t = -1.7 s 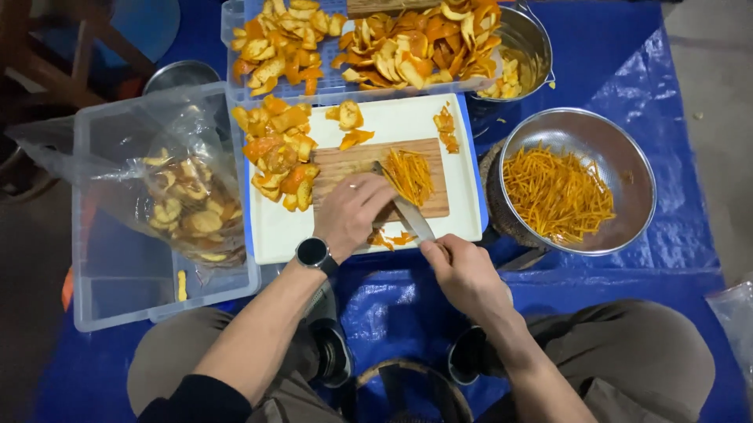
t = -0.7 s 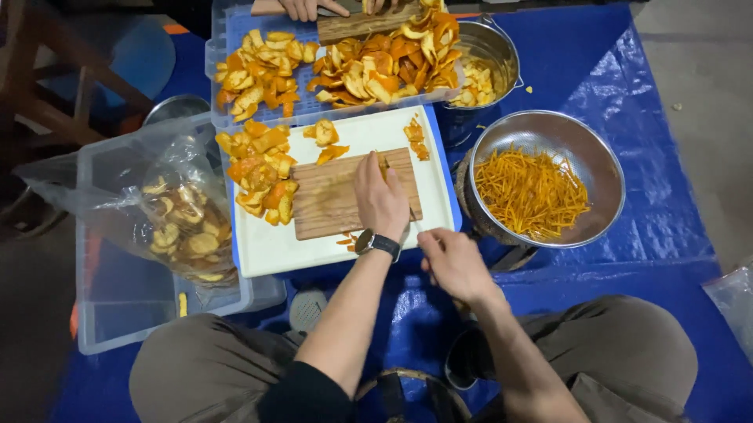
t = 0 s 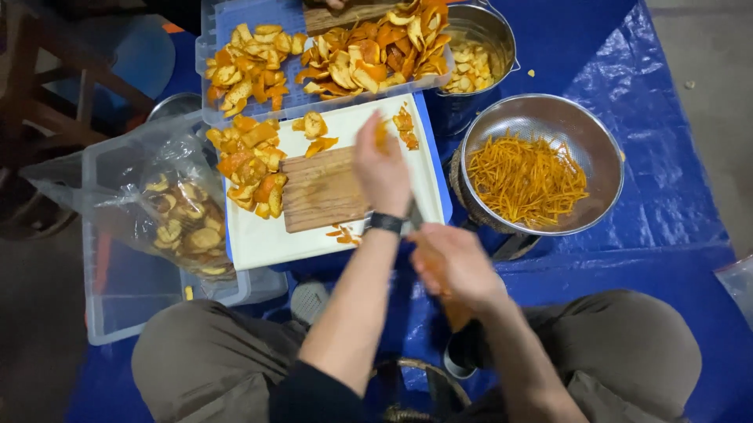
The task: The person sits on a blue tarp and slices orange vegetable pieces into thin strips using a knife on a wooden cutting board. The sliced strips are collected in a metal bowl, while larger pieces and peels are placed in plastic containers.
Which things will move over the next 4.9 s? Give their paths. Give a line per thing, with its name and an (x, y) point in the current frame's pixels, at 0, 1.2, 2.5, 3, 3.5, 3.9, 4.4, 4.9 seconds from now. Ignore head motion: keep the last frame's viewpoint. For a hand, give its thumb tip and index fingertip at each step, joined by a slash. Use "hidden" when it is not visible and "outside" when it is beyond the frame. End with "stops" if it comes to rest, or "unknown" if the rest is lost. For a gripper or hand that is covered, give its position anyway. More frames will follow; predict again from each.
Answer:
kitchen knife: (418, 223) (589, 213) (482, 239) (543, 218) (401, 196) (400, 187) (403, 197) (396, 208)
bunch of thin orange peel strips: (382, 137) (518, 161) hidden hidden hidden hidden hidden hidden
long bright orange peel piece: hidden hidden hidden hidden hidden hidden (273, 146) (333, 179)
left hand: (388, 135)/(379, 108) (521, 194)/(521, 195) (450, 158)/(456, 155) (474, 180)/(469, 171) (263, 159)/(271, 152) (264, 168)/(276, 156) (247, 159)/(255, 151) (301, 177)/(308, 172)
right hand: (431, 226)/(418, 238) (590, 237)/(571, 263) (496, 259)/(483, 261) (547, 254)/(544, 241) (425, 233)/(433, 214) (422, 224)/(431, 207) (425, 230)/(432, 212) (414, 242)/(420, 224)

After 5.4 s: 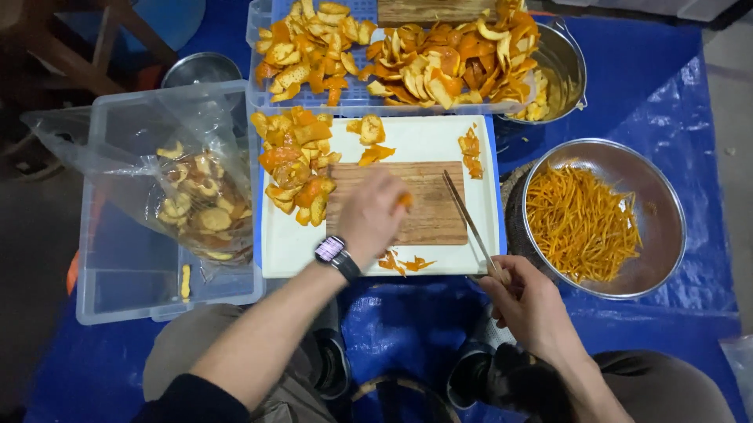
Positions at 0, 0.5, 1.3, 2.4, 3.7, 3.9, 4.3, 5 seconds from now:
kitchen knife: (476, 235) (462, 247) (457, 255) (473, 302) (455, 283) (454, 273) (453, 271) (447, 268)
long bright orange peel piece: (404, 201) (408, 209) (411, 223) stops
orange peel piece with pale pith: (394, 176) (396, 175) hidden (378, 180) stops
left hand: (400, 198)/(404, 201) (395, 196)/(397, 186) (385, 197)/(382, 189) (386, 214)/(377, 207) (414, 225)/(405, 221) (412, 228)/(409, 220) (414, 231)/(410, 226) (419, 227)/(412, 226)
right hand: (484, 285)/(485, 273) (477, 303)/(477, 284) (473, 308)/(474, 287) (479, 329)/(474, 342) (461, 312)/(459, 323) (463, 307)/(459, 303) (465, 308)/(457, 300) (467, 293)/(460, 321)

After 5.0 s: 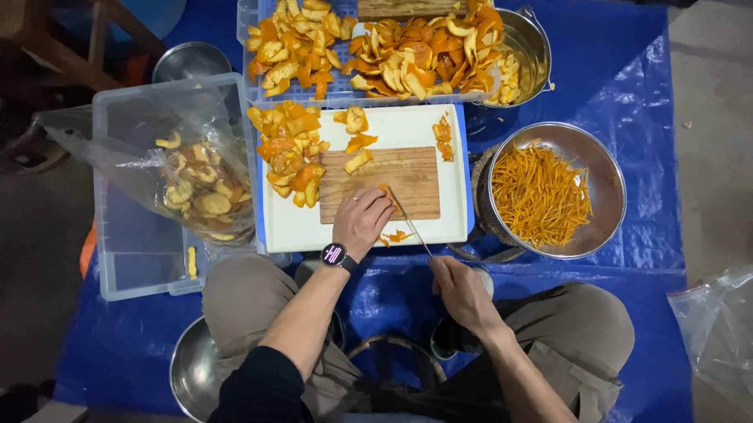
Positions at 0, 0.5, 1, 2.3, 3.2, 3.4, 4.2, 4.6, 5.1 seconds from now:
kitchen knife: (420, 240) (415, 238) (422, 226) (415, 234) (414, 236) (414, 231) (409, 227) (416, 226) (408, 229)
right hand: (436, 260)/(431, 285) (425, 254)/(426, 277) (434, 242)/(433, 268) (429, 250)/(432, 282) (426, 254)/(434, 284) (424, 252)/(428, 276) (420, 245)/(421, 268) (430, 248)/(427, 275) (425, 260)/(424, 270)

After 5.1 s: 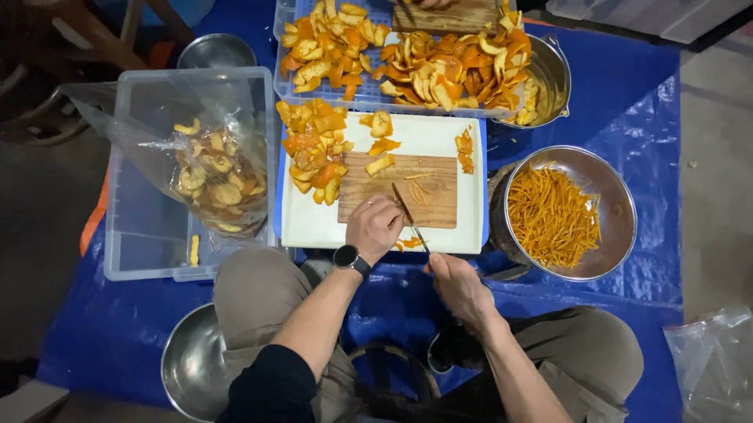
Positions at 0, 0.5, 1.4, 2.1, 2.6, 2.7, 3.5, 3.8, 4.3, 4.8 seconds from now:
kitchen knife: (420, 237) (429, 238) (443, 240) (434, 237) (433, 239) (434, 239) (437, 240) (437, 239) (431, 239) (420, 232)
orange peel piece with pale pith: (379, 165) (379, 165) (379, 165) (378, 177) (383, 201) (383, 198) (407, 207) (412, 209) (407, 204) (405, 207)
left hand: (399, 207)/(397, 217) (399, 210)/(397, 215) (397, 186)/(409, 183) (378, 196)/(373, 173) (383, 216)/(376, 191) (383, 217)/(384, 200) (402, 205)/(391, 193) (408, 216)/(408, 213) (405, 208)/(404, 207) (405, 206)/(402, 209)
right hand: (435, 269)/(433, 280) (444, 260)/(443, 286) (449, 251)/(453, 266) (454, 254)/(445, 278) (452, 254)/(445, 277) (452, 253)/(443, 277) (455, 252)/(441, 272) (451, 251)/(443, 280) (443, 257)/(435, 287) (430, 250)/(432, 283)

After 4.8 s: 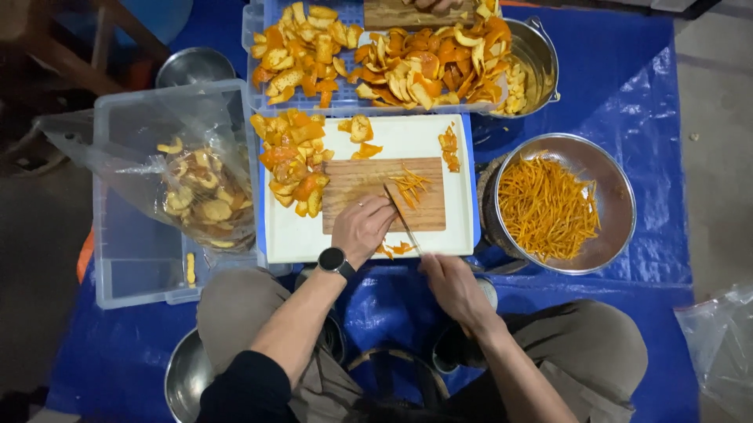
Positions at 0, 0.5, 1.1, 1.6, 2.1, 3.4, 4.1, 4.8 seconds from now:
left hand: (396, 211)/(393, 214) (395, 211)/(392, 215) (394, 211)/(391, 213) (394, 211)/(389, 215) (392, 208)/(387, 215) (390, 211)/(387, 214) (388, 209)/(383, 218) (375, 205)/(378, 201)
right hand: (423, 256)/(428, 289) (428, 261)/(428, 292) (433, 260)/(433, 284) (419, 256)/(421, 277) (425, 261)/(430, 298) (440, 256)/(428, 277) (421, 271)/(416, 269) (434, 251)/(432, 286)

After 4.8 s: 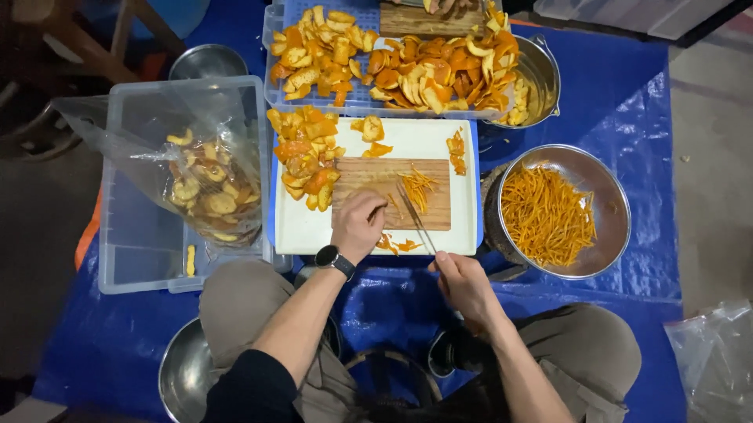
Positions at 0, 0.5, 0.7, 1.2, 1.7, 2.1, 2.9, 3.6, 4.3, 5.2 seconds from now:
kitchen knife: (426, 237) (425, 238) (426, 241) (458, 223) (467, 220) (465, 222) (462, 223) (461, 225) (455, 231) (422, 249)
curled orange peel piece: hidden hidden hidden hidden (330, 182) (330, 185) (339, 183) (336, 181) (337, 177) (387, 207)
left hand: (384, 206)/(387, 202) (388, 211)/(405, 208) (395, 205)/(412, 208) (316, 168)/(325, 150) (315, 177)/(329, 169) (326, 179)/(326, 178) (333, 193)/(343, 178) (325, 162)/(321, 158) (330, 181)/(331, 175) (386, 226)/(378, 203)
right hand: (440, 252)/(437, 285) (433, 250)/(441, 276) (427, 258)/(438, 269) (464, 245)/(467, 264) (477, 250)/(471, 266) (472, 251)/(469, 269) (471, 253)/(466, 269) (470, 256)/(464, 268) (464, 259)/(460, 278) (435, 275)/(428, 296)

